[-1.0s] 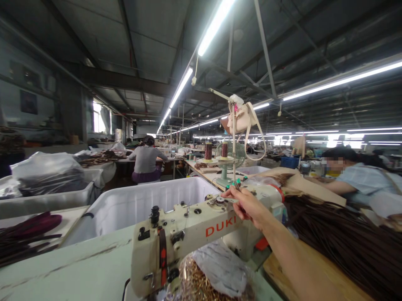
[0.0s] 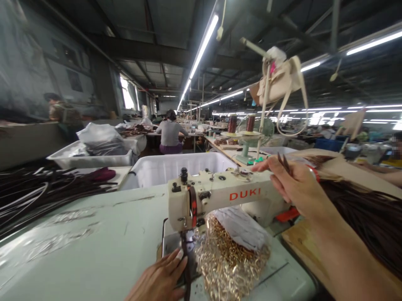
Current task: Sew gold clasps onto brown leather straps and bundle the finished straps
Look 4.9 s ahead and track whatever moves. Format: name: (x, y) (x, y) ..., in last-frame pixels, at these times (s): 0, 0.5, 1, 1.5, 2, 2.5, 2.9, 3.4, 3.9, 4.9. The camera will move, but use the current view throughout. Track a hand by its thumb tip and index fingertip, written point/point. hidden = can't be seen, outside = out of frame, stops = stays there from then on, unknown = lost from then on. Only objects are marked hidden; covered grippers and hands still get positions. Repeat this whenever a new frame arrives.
small dark thread snips: (285, 165) (201, 259) (201, 246) (203, 249) (203, 249) (203, 249) (203, 250) (202, 249) (203, 247) (200, 246)
brown leather strap with gold clasp: hidden (185, 284) (187, 288) (188, 293) (188, 279) (185, 256) (182, 241) (179, 238) (176, 240) hidden
right hand: (265, 163)/(256, 176) (201, 260)/(199, 262) (207, 248)/(195, 248) (205, 253)/(195, 251) (205, 253)/(195, 252) (206, 253)/(195, 251) (200, 251)/(196, 251) stops

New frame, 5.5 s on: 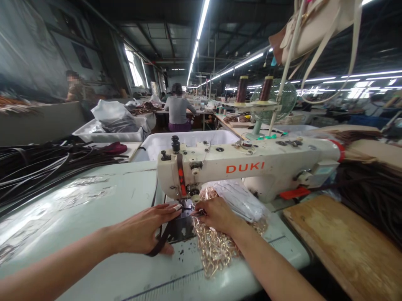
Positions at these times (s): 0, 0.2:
brown leather strap with gold clasp: (161, 241) (169, 252)
left hand: (169, 256)/(183, 210) (175, 277)/(181, 217)

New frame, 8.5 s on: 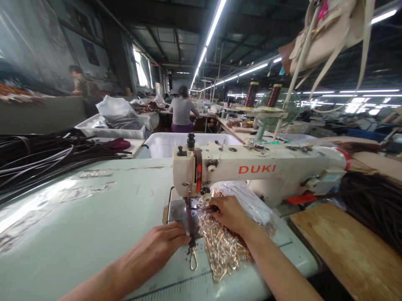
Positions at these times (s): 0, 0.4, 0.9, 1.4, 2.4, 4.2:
small dark thread snips: (212, 209) (210, 209) (211, 209) (211, 205) outside hidden
brown leather strap with gold clasp: (190, 219) (188, 208) (188, 204) (174, 196) outside hidden
left hand: (183, 242)/(194, 243) (183, 220)/(189, 221) (183, 206)/(187, 202) (180, 213)/(182, 214) unknown
right hand: (211, 211)/(209, 210) (212, 212)/(207, 211) (212, 211)/(207, 210) (208, 210)/(210, 211) outside unknown

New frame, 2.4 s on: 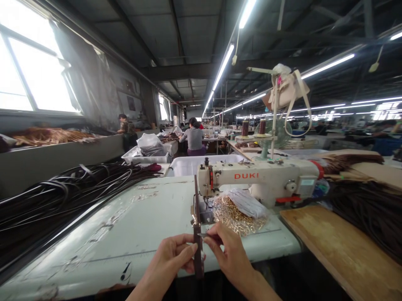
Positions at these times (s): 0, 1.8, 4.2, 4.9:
brown leather strap with gold clasp: (198, 238) hidden outside hidden

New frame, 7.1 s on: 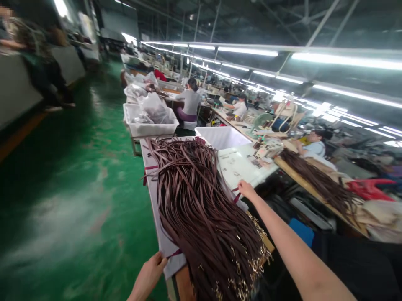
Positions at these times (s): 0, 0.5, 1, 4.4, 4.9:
bundle of brown leather straps: (196, 209) (186, 187) (176, 177) (177, 179) (179, 183)
maroon fabric tie strip: (237, 197) (222, 204) (214, 193) (223, 204) (227, 189)
right hand: (235, 184)/(237, 185) (199, 222)/(194, 219) (206, 211)/(211, 208) (236, 198)/(230, 206) (239, 192)/(245, 205)

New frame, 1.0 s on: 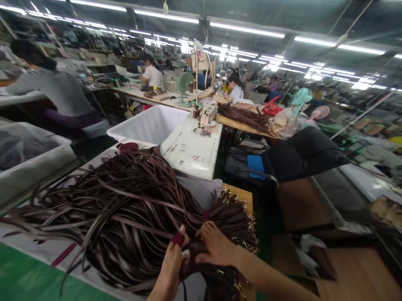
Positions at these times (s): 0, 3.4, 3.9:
bundle of brown leather straps: (129, 219) (132, 219) (139, 225)
maroon fabric tie strip: (188, 232) (207, 228) (201, 217)
right hand: (195, 259)/(196, 241) (213, 199)/(213, 212) (215, 199)/(228, 209)

